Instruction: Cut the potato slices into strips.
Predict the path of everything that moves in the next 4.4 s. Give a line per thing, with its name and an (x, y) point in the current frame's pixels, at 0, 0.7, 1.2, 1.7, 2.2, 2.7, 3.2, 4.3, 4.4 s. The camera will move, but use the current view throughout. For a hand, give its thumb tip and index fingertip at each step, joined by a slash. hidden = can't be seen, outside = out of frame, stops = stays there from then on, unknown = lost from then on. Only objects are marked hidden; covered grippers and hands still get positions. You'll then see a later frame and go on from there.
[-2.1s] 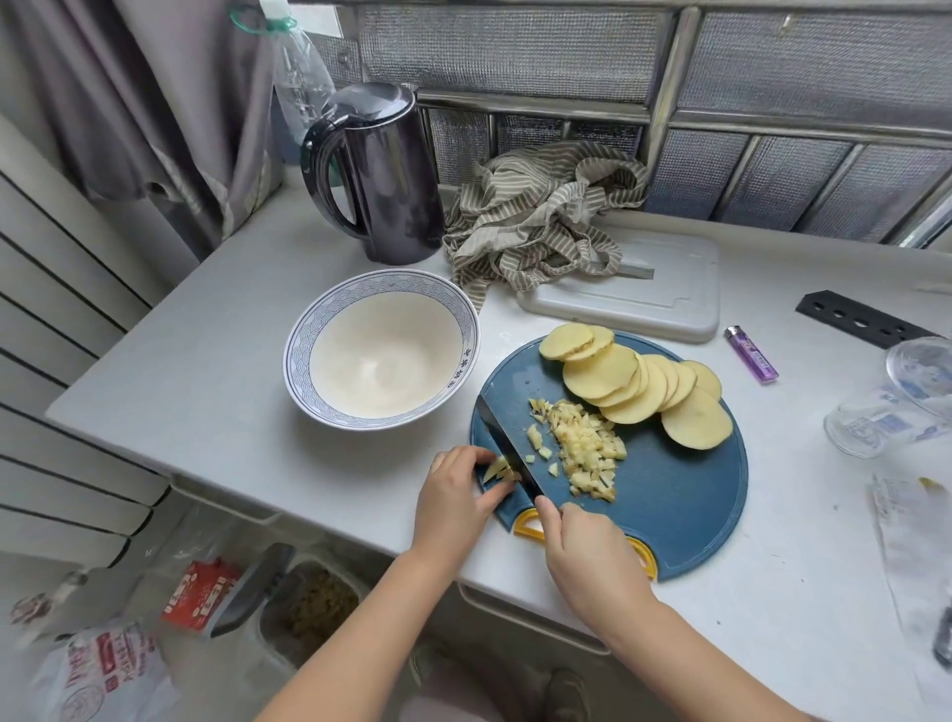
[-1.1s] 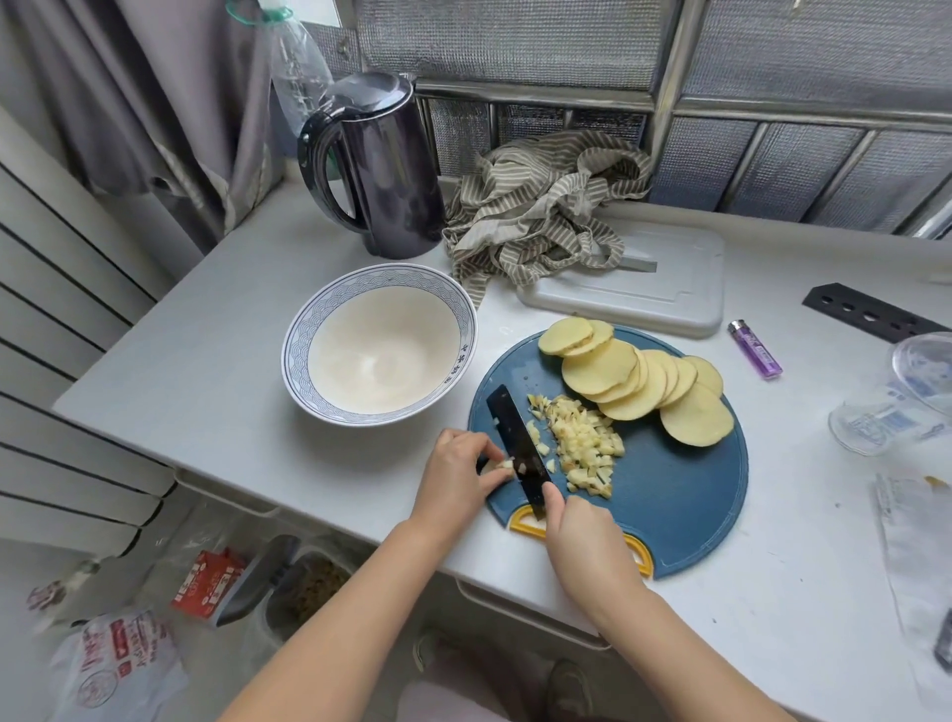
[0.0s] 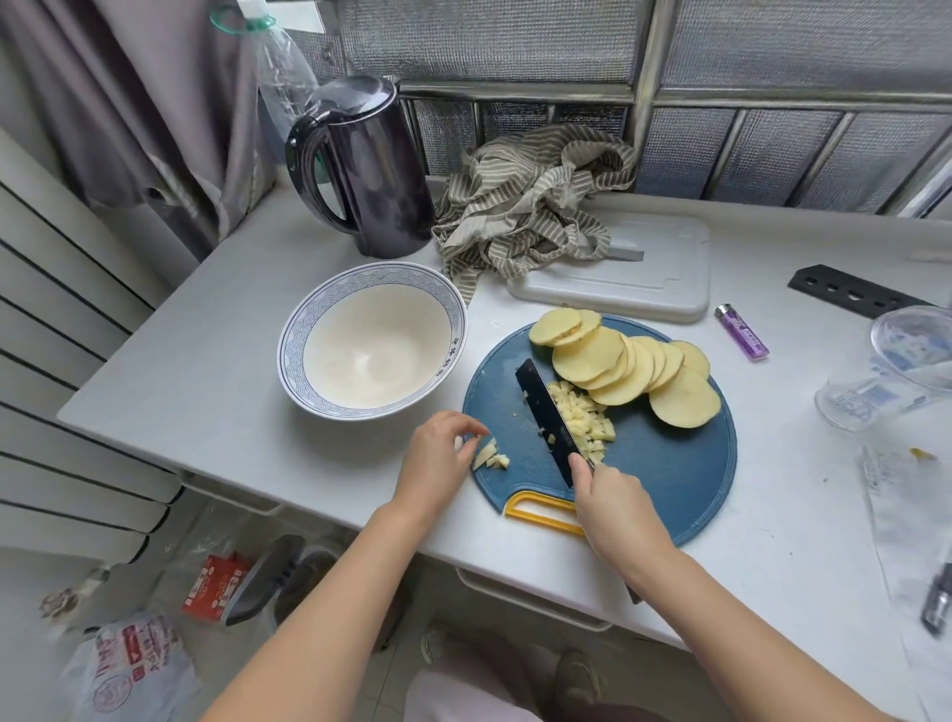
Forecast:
black kitchen knife: (561, 444) (537, 460) (521, 458) (514, 458) (538, 450) (533, 449) (547, 443) (521, 453) (516, 454)
left hand: (473, 437)/(484, 431) (488, 455)/(479, 449) (488, 452)/(478, 454) (487, 456)/(480, 448) (499, 454)/(489, 428) (499, 454)/(488, 428) (524, 447)/(503, 422) (497, 458)/(482, 432) (494, 460)/(480, 440)
right hand: (574, 452)/(579, 498) (556, 471)/(566, 531) (531, 467)/(529, 528) (528, 469)/(533, 525) (552, 464)/(560, 522) (547, 469)/(552, 522) (560, 465)/(563, 520) (534, 476)/(542, 520) (530, 478)/(539, 516)

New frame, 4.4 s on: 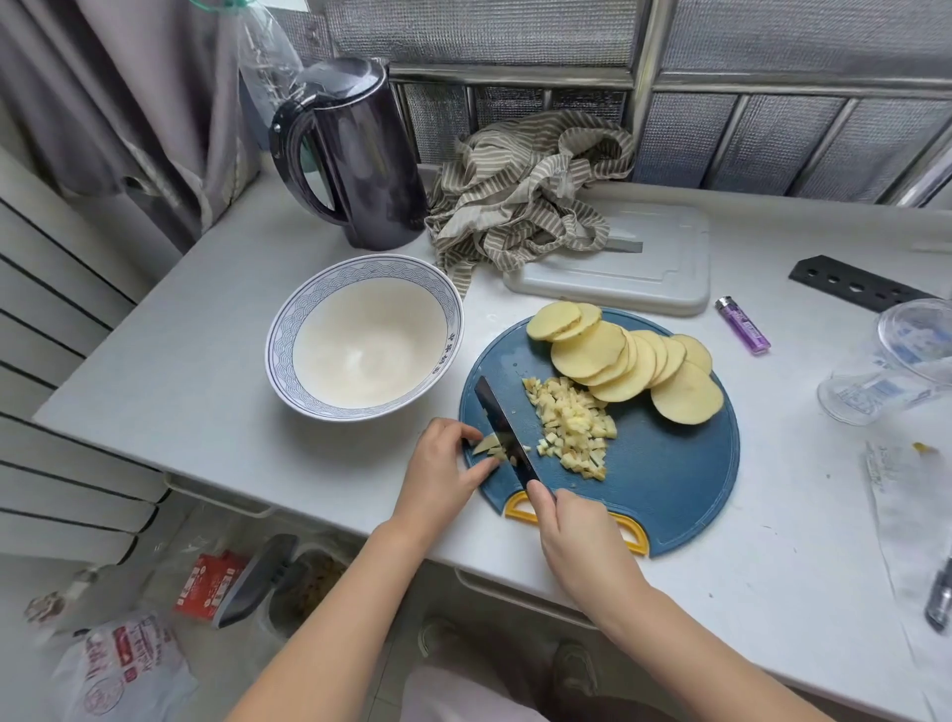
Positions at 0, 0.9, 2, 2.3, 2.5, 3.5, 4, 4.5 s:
black kitchen knife: (516, 454) (508, 455) (513, 454) (502, 455) (500, 459) (495, 461) (494, 453) (495, 448)
left hand: (493, 460)/(479, 439) (492, 452)/(479, 451) (474, 442)/(467, 438) stops
right hand: (531, 479)/(540, 518) (526, 472)/(534, 499) (530, 477)/(538, 519) (520, 473)/(525, 511) (512, 478)/(531, 505) (511, 481)/(511, 515) (518, 473)/(517, 491) (509, 464)/(528, 488)

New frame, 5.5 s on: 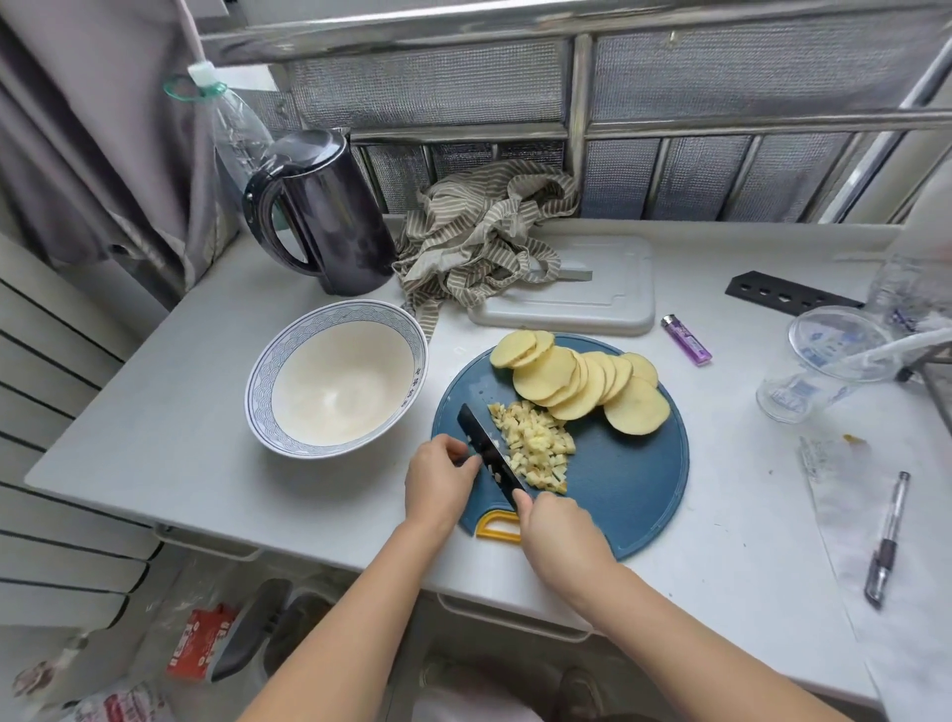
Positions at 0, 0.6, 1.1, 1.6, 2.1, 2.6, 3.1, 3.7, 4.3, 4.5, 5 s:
black kitchen knife: (501, 472) (517, 487) (536, 460) (557, 465) (554, 415) (555, 395) (579, 424) (574, 444) (670, 440) (689, 474) (629, 507)
left hand: (474, 454)/(466, 451) (463, 444)/(466, 451) (534, 406)/(517, 367) (506, 371)/(510, 363) (566, 421)/(548, 334) (487, 386)/(501, 337) (526, 462)/(574, 379) (522, 531)/(550, 411) (487, 411)/(496, 408) (493, 438)/(539, 390) (555, 415)/(517, 324)
right hand: (517, 482)/(534, 508) (552, 505)/(542, 538) (553, 422)/(535, 501) (589, 432)/(568, 517) (572, 377)/(558, 457) (555, 372)/(579, 430) (582, 438)/(606, 418) (620, 494)/(625, 472) (698, 460)/(756, 485) (698, 507)/(770, 549) (635, 522)/(657, 591)

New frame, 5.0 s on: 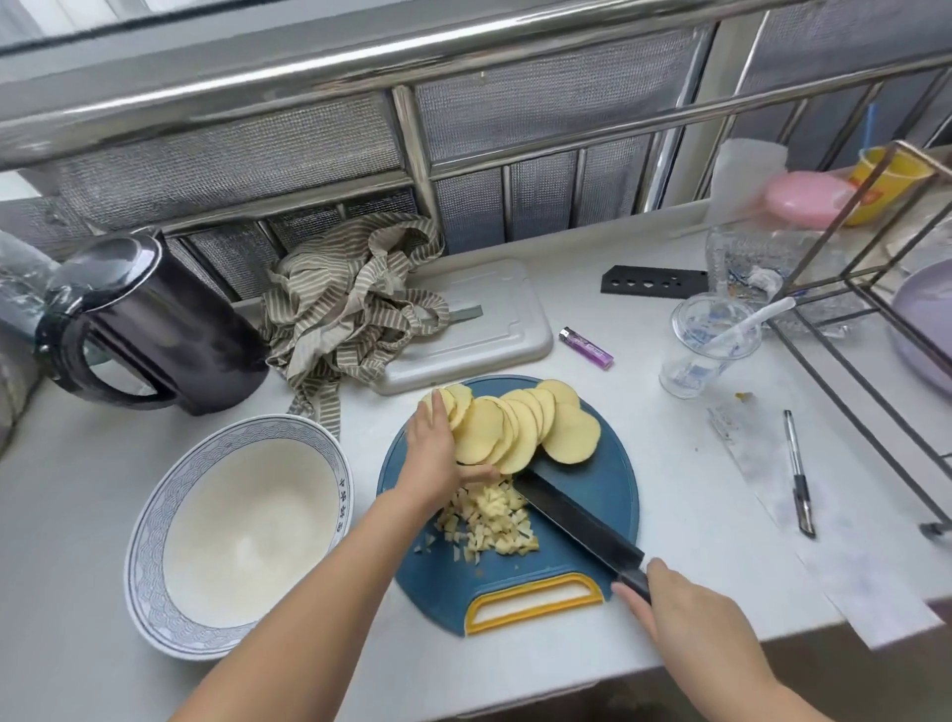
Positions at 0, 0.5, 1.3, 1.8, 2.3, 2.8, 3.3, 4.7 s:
black kitchen knife: (602, 543) (552, 551) (489, 543) (460, 550) (510, 533) (538, 497) (575, 454) (569, 448)
pile of diced potato: (488, 517) (476, 515) (441, 517) (412, 527) (424, 528) (417, 511) (429, 523) (429, 523)
left hand: (500, 469)/(429, 388) (499, 451)/(455, 369) (487, 438)/(440, 365) (480, 445)/(445, 380) (395, 452)/(405, 461) (430, 532)/(378, 511) (465, 414)/(432, 364) (426, 415)/(425, 381)
right hand: (616, 563)/(654, 615) (539, 623)/(580, 628) (457, 609)/(493, 619) (440, 577)/(473, 590) (515, 574)/(546, 609) (544, 532)/(587, 566) (579, 483)/(625, 516) (572, 475)/(605, 511)

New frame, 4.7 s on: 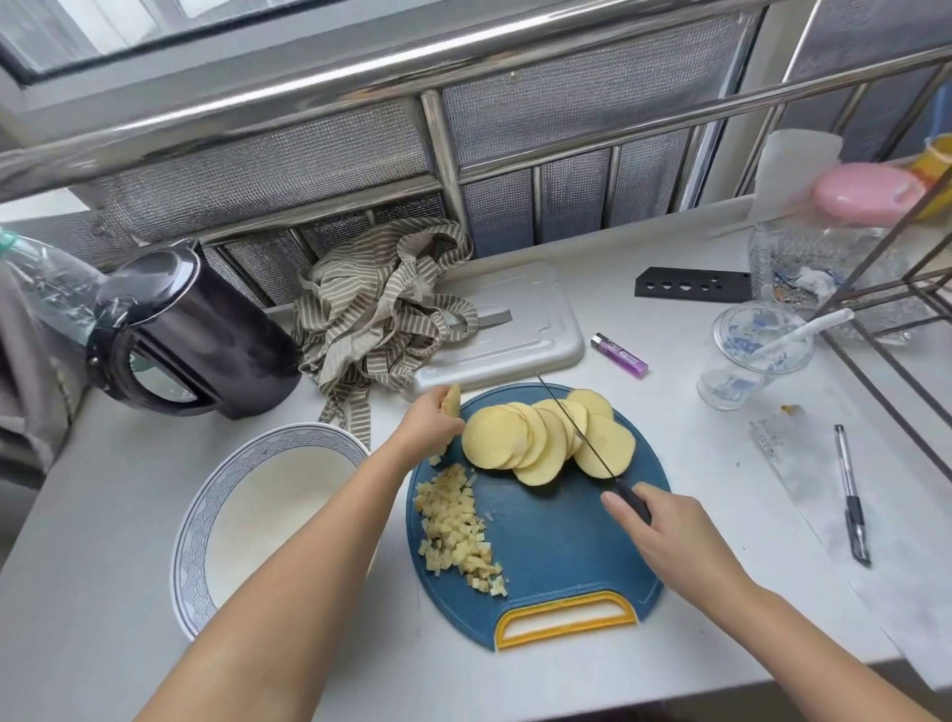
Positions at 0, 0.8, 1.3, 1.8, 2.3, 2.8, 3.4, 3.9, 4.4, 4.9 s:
black kitchen knife: (602, 464) (614, 472) (614, 476) (617, 481) (613, 486) (635, 491) (640, 499) (596, 464) (641, 510) (665, 521)
stack of round potato slices: (479, 426) (500, 436) (496, 453) (494, 453) (496, 450) (499, 459) (516, 472) (553, 535) (574, 543) (577, 538)
left hand: (455, 424)/(454, 389) (530, 438)/(500, 394) (508, 493)/(512, 399) (503, 483)/(497, 405) (495, 479)/(509, 407) (493, 470)/(500, 433) (523, 493)/(511, 451) (545, 560)/(546, 524) (606, 588)/(564, 539) (617, 568)/(556, 500)
right hand: (606, 493)/(641, 531) (613, 498)/(650, 539) (613, 505)/(647, 544) (621, 513)/(664, 552) (617, 521)/(655, 560) (641, 530)/(680, 573) (682, 506)/(749, 515) (621, 460)/(673, 453) (674, 517)/(734, 517) (693, 537)/(759, 557)

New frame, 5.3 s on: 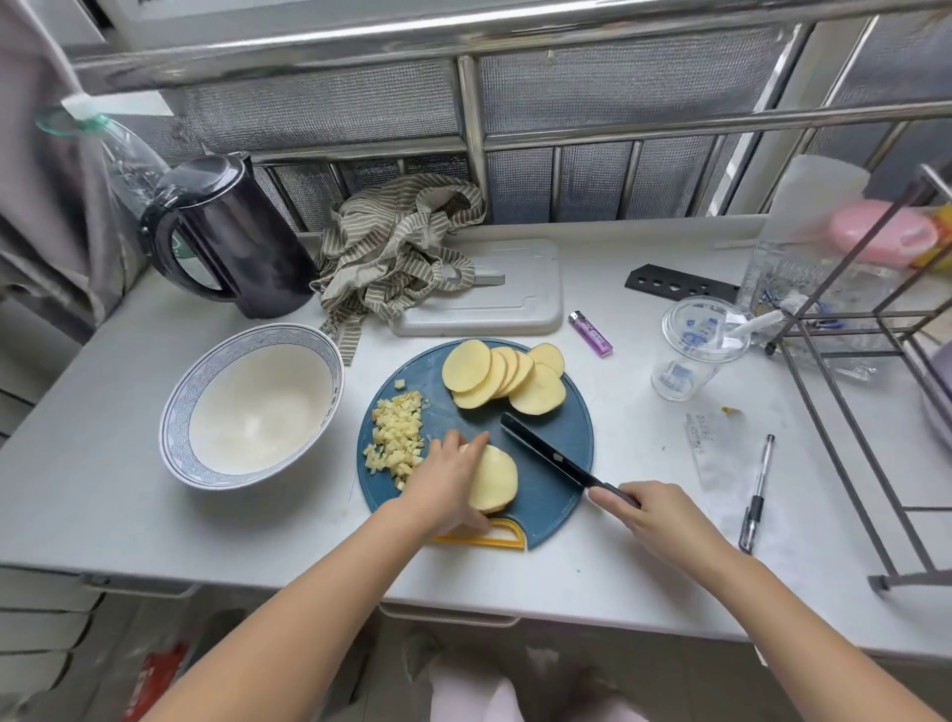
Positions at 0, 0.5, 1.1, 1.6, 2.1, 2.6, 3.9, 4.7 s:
black kitchen knife: (573, 470) (572, 469) (581, 470) (590, 476) (591, 477) (590, 475) (590, 481) (562, 493)
stack of round potato slices: (491, 478) (483, 441) (503, 461) (510, 456) (511, 453) (511, 456) (512, 468) (511, 476)
left hand: (493, 527)/(484, 427) (490, 461)/(474, 420) (502, 450)/(497, 427) (520, 490)/(511, 423) (530, 475)/(498, 420) (529, 450)/(489, 422) (543, 470)/(471, 422) (538, 510)/(465, 431)
right hand: (590, 489)/(642, 518) (592, 489)/(642, 521) (606, 492)/(657, 527) (613, 501)/(663, 538) (612, 501)/(658, 539) (611, 498)/(656, 538) (608, 505)/(651, 546) (570, 512)/(596, 544)

